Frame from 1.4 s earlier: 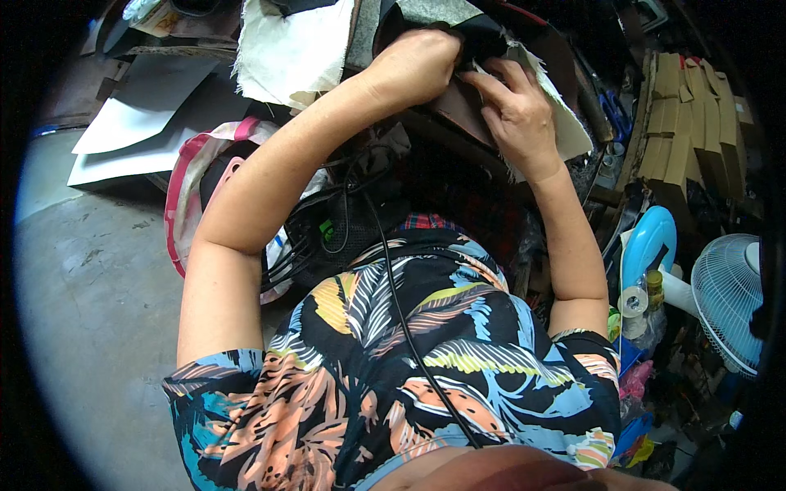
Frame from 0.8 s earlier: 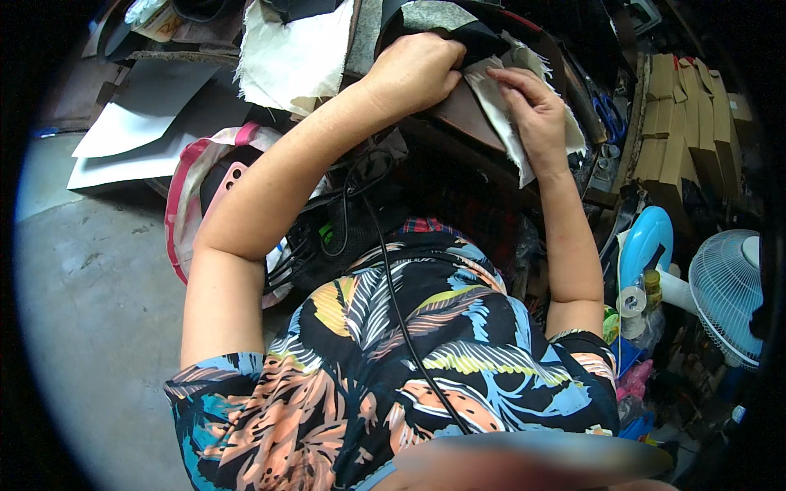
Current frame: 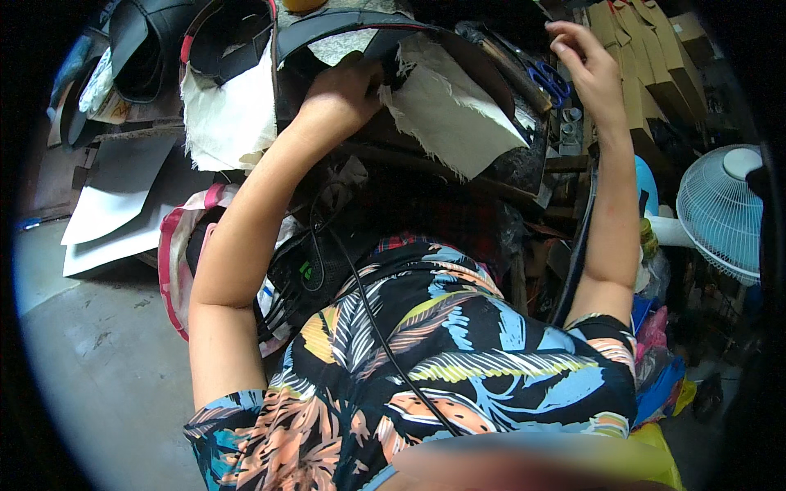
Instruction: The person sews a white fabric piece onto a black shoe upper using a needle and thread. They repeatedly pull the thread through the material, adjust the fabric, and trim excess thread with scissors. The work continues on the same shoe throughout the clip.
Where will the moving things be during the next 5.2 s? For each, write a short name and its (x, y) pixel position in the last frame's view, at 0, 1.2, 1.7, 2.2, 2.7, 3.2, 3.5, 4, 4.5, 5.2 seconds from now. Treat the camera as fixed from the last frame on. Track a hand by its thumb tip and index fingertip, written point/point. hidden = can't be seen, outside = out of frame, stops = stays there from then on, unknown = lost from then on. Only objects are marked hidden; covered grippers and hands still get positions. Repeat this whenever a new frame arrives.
black shoe upper with white fabric lining: (411, 80) (412, 74) (416, 77) (414, 75) (411, 58) (408, 53) (414, 57) (419, 61) (417, 60) (415, 72)
blue-handled scissors: (545, 76) (469, 140) (473, 130) (553, 79) (531, 73) stops
left hand: (375, 95)/(377, 74) (381, 87)/(382, 80) (379, 84)/(376, 80) (390, 95)/(377, 83) (387, 70)/(391, 48) (382, 68)/(395, 50) (385, 67)/(396, 52) (402, 70)/(403, 50) (377, 83)/(398, 55) (380, 95)/(383, 92)
right hand: (558, 41)/(548, 21) (472, 130)/(488, 169) (462, 133)/(498, 157) (544, 85)/(556, 94) (529, 36)/(535, 31) (411, 79)/(423, 67) (406, 105)/(405, 100) (424, 96)/(415, 83) (411, 107)/(416, 74) (432, 66)/(419, 73)

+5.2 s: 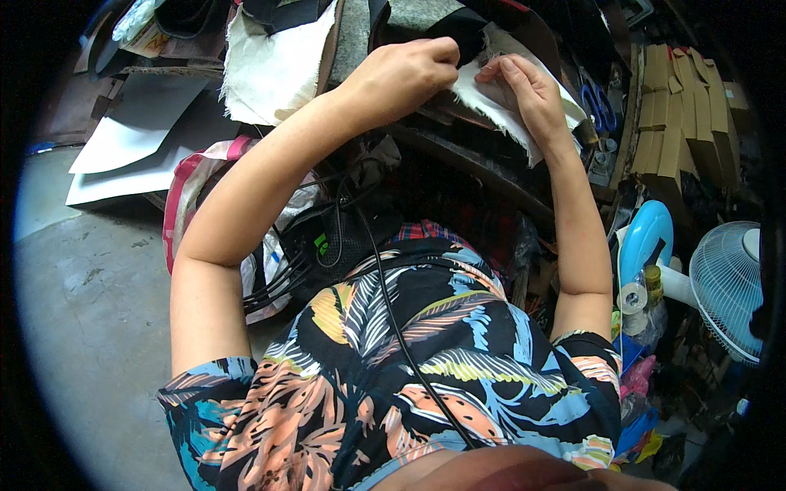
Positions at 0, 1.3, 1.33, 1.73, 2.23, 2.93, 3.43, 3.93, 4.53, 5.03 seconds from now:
black shoe upper with white fabric lining: (479, 68) (475, 69) (476, 69) (472, 67) (470, 70) (467, 73) (467, 74) (466, 75) (467, 86) (474, 81)
left hand: (439, 81)/(442, 79) (434, 108)/(417, 82) (433, 106)/(419, 81) (424, 82)/(422, 73) (439, 68)/(429, 54) (418, 101)/(428, 94) (410, 114)/(412, 99) (419, 81)/(420, 71) (418, 123)/(428, 105) (422, 135)/(437, 114)
right hand: (498, 66)/(482, 69) (459, 119)/(456, 95) (458, 117)/(456, 94) (462, 103)/(460, 95) (444, 136)/(438, 127) (457, 106)/(447, 96) (449, 135)/(431, 110) (432, 156)/(420, 115) (485, 111)/(474, 101) (501, 80)/(487, 64)

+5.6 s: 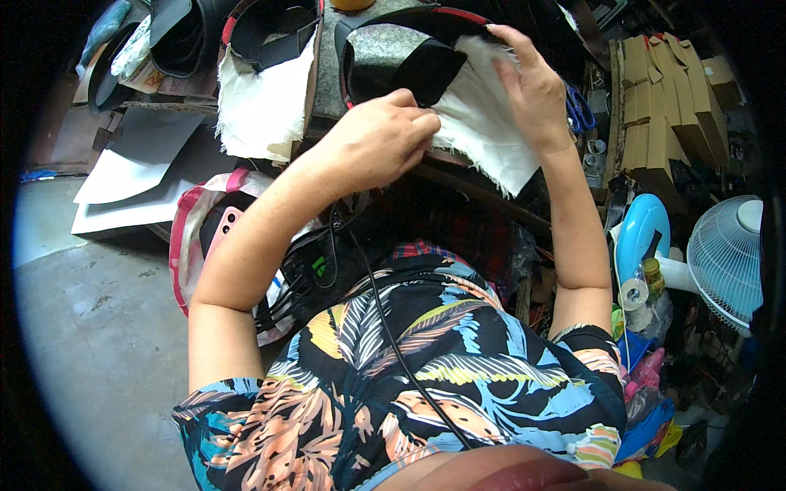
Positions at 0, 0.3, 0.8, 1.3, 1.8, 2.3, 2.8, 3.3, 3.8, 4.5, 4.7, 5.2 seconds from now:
black shoe upper with white fabric lining: (454, 88) (433, 107) (438, 113) (438, 111) (435, 110) (435, 111) (437, 105) (434, 109) (428, 115) stops
blue-handled scissors: (577, 108) (577, 108) (577, 108) (576, 102) (521, 141) (513, 140) (573, 109) stops
left hand: (420, 146)/(424, 127) (418, 99)/(415, 80) (424, 96)/(432, 65) (445, 67)/(438, 60) (449, 69)/(435, 62) (450, 67)/(436, 59) (432, 64)/(442, 50) (439, 77)/(455, 56) (444, 85)/(437, 77) (444, 79)/(441, 70) (454, 76)/(449, 67) (449, 80)/(442, 70)
right hand: (491, 63)/(492, 29) (479, 79)/(480, 64) (497, 86)/(502, 65) (579, 117)/(585, 106) (541, 166)/(551, 140) (526, 163)/(546, 143) (577, 113)/(593, 113) (475, 62)/(476, 48) (473, 78)/(469, 48) (456, 76)/(461, 53) (453, 76)/(459, 55) (453, 81)/(456, 60)

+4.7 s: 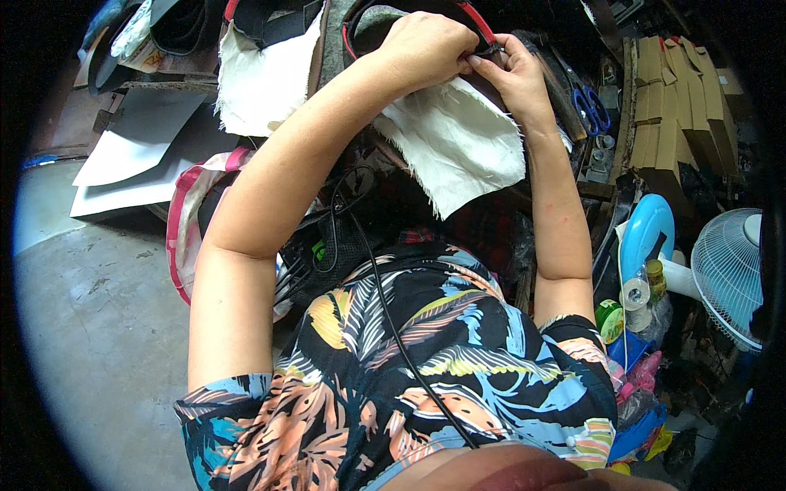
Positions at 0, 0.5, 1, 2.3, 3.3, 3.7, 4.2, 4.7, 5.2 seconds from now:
blue-handled scissors: (587, 104) (587, 104) (587, 104) (582, 96) (528, 131) (517, 136) (516, 134) (605, 109) (600, 113)
left hand: (468, 60)/(463, 51) (463, 63)/(455, 53) (458, 63)/(454, 52) (459, 63)/(452, 55) (443, 53)/(448, 47) (450, 45)/(465, 34) (459, 51)/(468, 39) (436, 50)/(465, 38) (425, 47)/(437, 40)
right hand: (467, 60)/(474, 39) (466, 65)/(470, 44) (460, 70)/(461, 54) (588, 111)/(596, 98) (525, 155)/(566, 144) (514, 156)/(561, 155) (510, 145)/(550, 144) (600, 117)/(619, 125) (477, 64)/(473, 53)

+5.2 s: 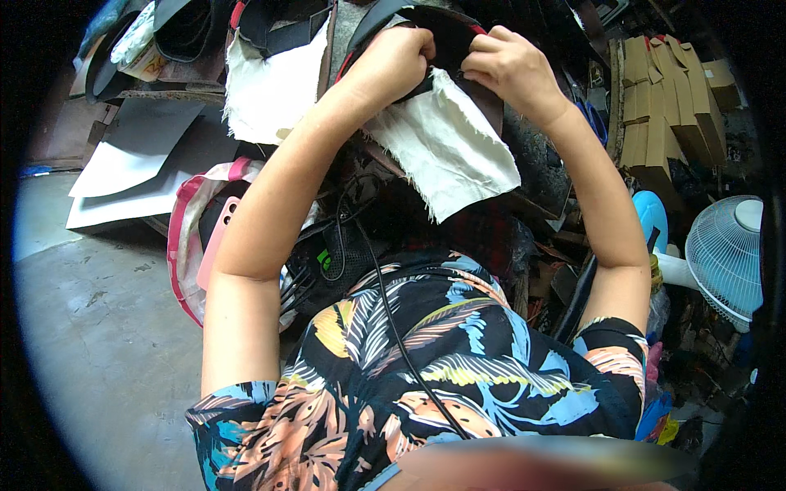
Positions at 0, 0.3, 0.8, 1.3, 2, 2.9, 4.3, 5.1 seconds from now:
left hand: (420, 57)/(431, 50) (436, 87)/(454, 75) (434, 98)/(471, 79) (431, 77)/(437, 60) (447, 57)/(456, 45) (456, 77)/(471, 55) (465, 79)/(476, 53) (448, 68)/(460, 43)
right hand: (471, 73)/(467, 62) (472, 58)/(467, 49) (478, 65)/(486, 57) (481, 86)/(483, 76) (485, 80)/(488, 72) (484, 51)/(488, 46) (488, 61)/(498, 63) (472, 95)/(467, 67)

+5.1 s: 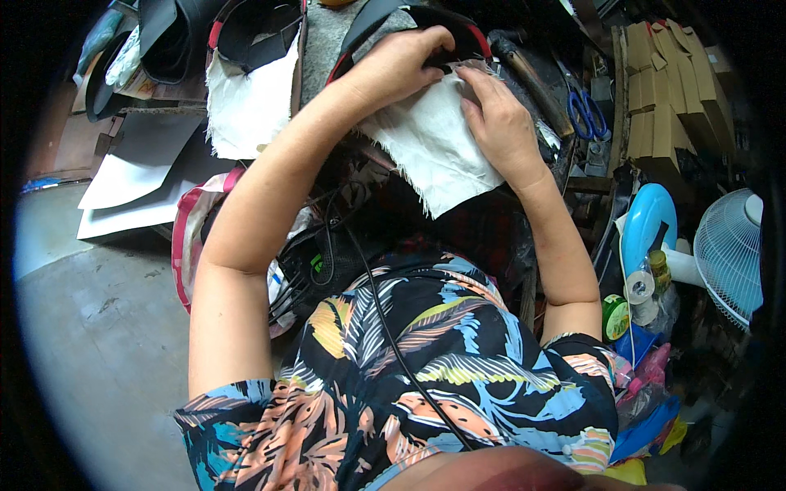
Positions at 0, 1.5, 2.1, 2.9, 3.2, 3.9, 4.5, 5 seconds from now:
black shoe upper with white fabric lining: (424, 101) (400, 94) (405, 92) (411, 93) (409, 95) (416, 95) (413, 84) (410, 92)
left hand: (440, 72)/(451, 46) (429, 56)/(431, 49) (431, 64)/(435, 51) (436, 69)/(443, 44) (433, 65)/(446, 44) (446, 72)/(445, 45) (458, 146)/(461, 103) (422, 153)/(431, 115)
right hand: (465, 98)/(459, 70) (432, 99)/(432, 85) (460, 94)/(483, 100) (461, 55)/(482, 47) (475, 76)/(485, 61) (465, 60)/(476, 40) (465, 53)/(474, 39) (464, 57)/(478, 33)

